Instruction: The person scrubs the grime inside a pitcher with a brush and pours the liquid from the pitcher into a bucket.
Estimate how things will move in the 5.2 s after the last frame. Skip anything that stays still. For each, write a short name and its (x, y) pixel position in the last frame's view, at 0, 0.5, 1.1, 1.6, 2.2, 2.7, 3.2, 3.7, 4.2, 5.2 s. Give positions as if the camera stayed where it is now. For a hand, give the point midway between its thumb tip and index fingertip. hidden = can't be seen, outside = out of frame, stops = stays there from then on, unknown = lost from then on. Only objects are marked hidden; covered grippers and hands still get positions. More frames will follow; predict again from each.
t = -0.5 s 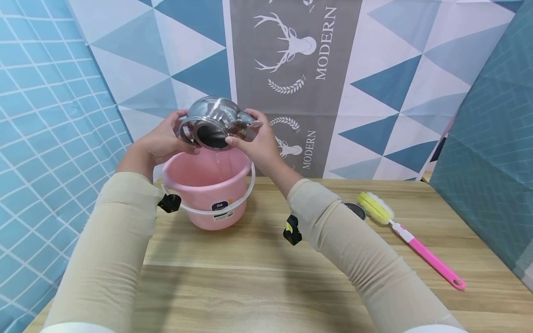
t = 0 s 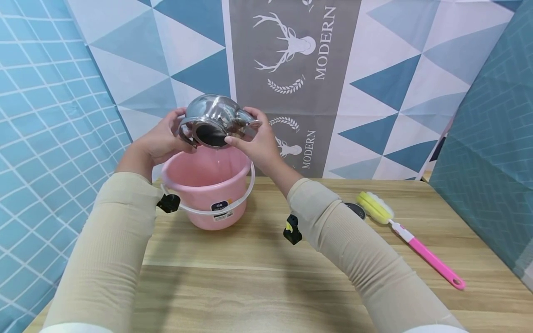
stainless steel pitcher: (213, 119) (212, 117) (211, 113) (209, 109) (207, 107) (207, 105) (205, 103) (203, 102) (203, 102) (214, 118)
left hand: (186, 129) (185, 126) (185, 124) (183, 120) (181, 119) (183, 116) (182, 112) (182, 109) (182, 111) (190, 129)
right hand: (229, 122) (229, 120) (228, 117) (226, 114) (224, 112) (224, 115) (224, 115) (223, 114) (223, 115) (231, 124)

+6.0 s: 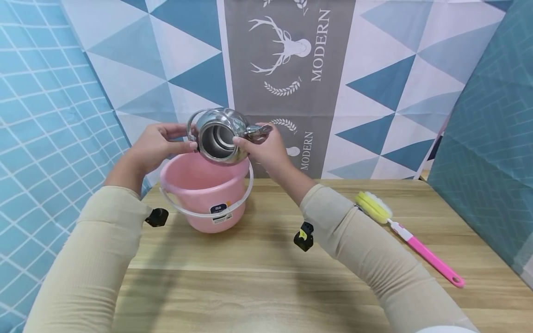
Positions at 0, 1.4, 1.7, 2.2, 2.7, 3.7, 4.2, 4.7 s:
stainless steel pitcher: (222, 135) (276, 164) (286, 172) (297, 186) (302, 197) (299, 208) stops
left hand: (191, 137) (248, 148) (260, 155) (273, 171) (282, 182) (279, 194) stops
right hand: (239, 132) (298, 145) (309, 155) (319, 170) (320, 182) (320, 196) stops

